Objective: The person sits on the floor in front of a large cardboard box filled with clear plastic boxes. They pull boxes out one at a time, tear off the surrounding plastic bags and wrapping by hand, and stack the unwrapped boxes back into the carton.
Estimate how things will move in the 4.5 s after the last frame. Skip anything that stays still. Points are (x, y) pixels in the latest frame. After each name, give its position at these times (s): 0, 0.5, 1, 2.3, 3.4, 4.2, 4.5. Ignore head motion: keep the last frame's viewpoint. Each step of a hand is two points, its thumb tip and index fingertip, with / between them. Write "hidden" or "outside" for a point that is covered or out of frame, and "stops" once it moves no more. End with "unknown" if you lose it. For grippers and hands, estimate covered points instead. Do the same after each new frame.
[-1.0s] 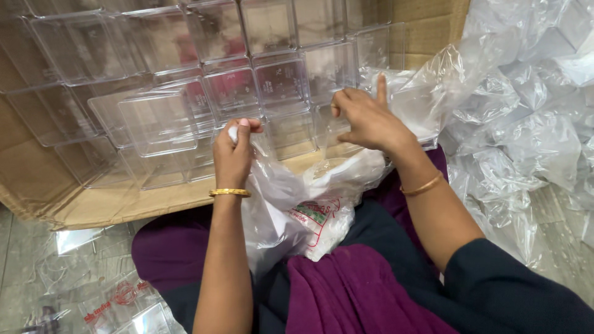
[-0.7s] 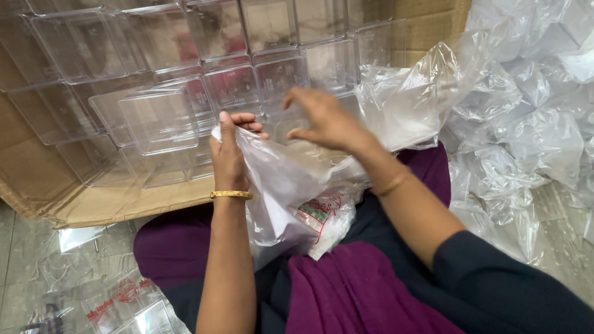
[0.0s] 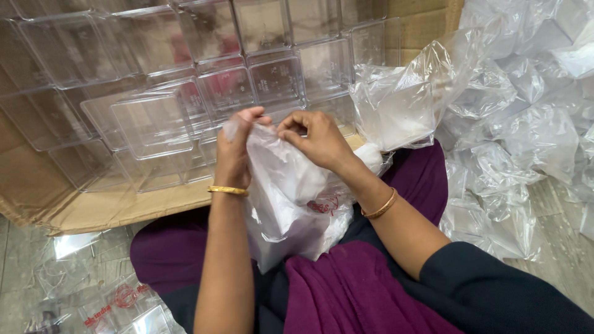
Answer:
bunch of clear plastic bags: (280, 195) (284, 201) (280, 210) (228, 212) (255, 195) stops
clear plastic box: (277, 82) (277, 82) (277, 82) (259, 190) (333, 127) stops
clear plastic bag: hidden (293, 174) (302, 177) (255, 183) (322, 104) stops
left hand: (246, 117)/(258, 116) (265, 124)/(268, 127) (255, 144)/(249, 154) (218, 113)/(216, 123) (216, 125)/(226, 118) (227, 129)/(228, 131) (221, 129)/(228, 125)
right hand: (280, 132)/(281, 127) (290, 120)/(284, 117) (338, 113)/(331, 114) (263, 137)/(249, 152) (256, 133)/(256, 125) (259, 116)/(252, 110) (257, 117)/(251, 113)

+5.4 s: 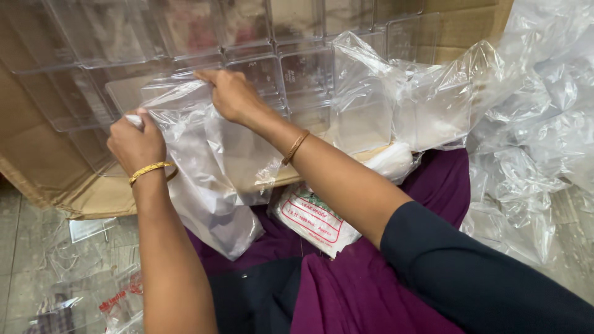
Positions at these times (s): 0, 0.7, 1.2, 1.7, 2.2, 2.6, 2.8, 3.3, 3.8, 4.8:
bunch of clear plastic bags: (209, 195) (243, 191) (239, 226) (247, 177) (249, 175) (253, 176) (255, 182) (245, 189) (236, 177) (237, 194)
clear plastic box: (181, 107) (259, 122) (282, 199) (311, 118) (311, 129) (313, 137) (313, 137) (313, 137) (313, 137) hidden
clear plastic box: (257, 82) (257, 82) (257, 82) (257, 82) (257, 82) (257, 82) (257, 82) (257, 82) (251, 82) (258, 119)
clear plastic bag: (218, 144) (267, 150) (280, 180) (314, 95) (313, 106) (323, 92) stops
clear plastic bag: hidden hidden hidden hidden hidden hidden (262, 140) (271, 129) (254, 131) (259, 144)
left hand: (141, 107)/(133, 109) (215, 108)/(221, 109) (244, 98)/(243, 117) (223, 104)/(229, 100) (226, 103)/(237, 94) (234, 118)/(232, 113) (239, 109)/(233, 111) (210, 87)/(207, 95) (215, 89)/(220, 69) (207, 101)/(218, 90)
right hand: (214, 79)/(194, 66) (292, 89)/(290, 95) (286, 132)/(260, 148) (325, 76)/(319, 83) (318, 80)/(331, 66) (267, 117)/(262, 113) (274, 104)/(268, 101) (302, 51)/(301, 56) (289, 87)/(271, 65) (295, 88)/(287, 74)

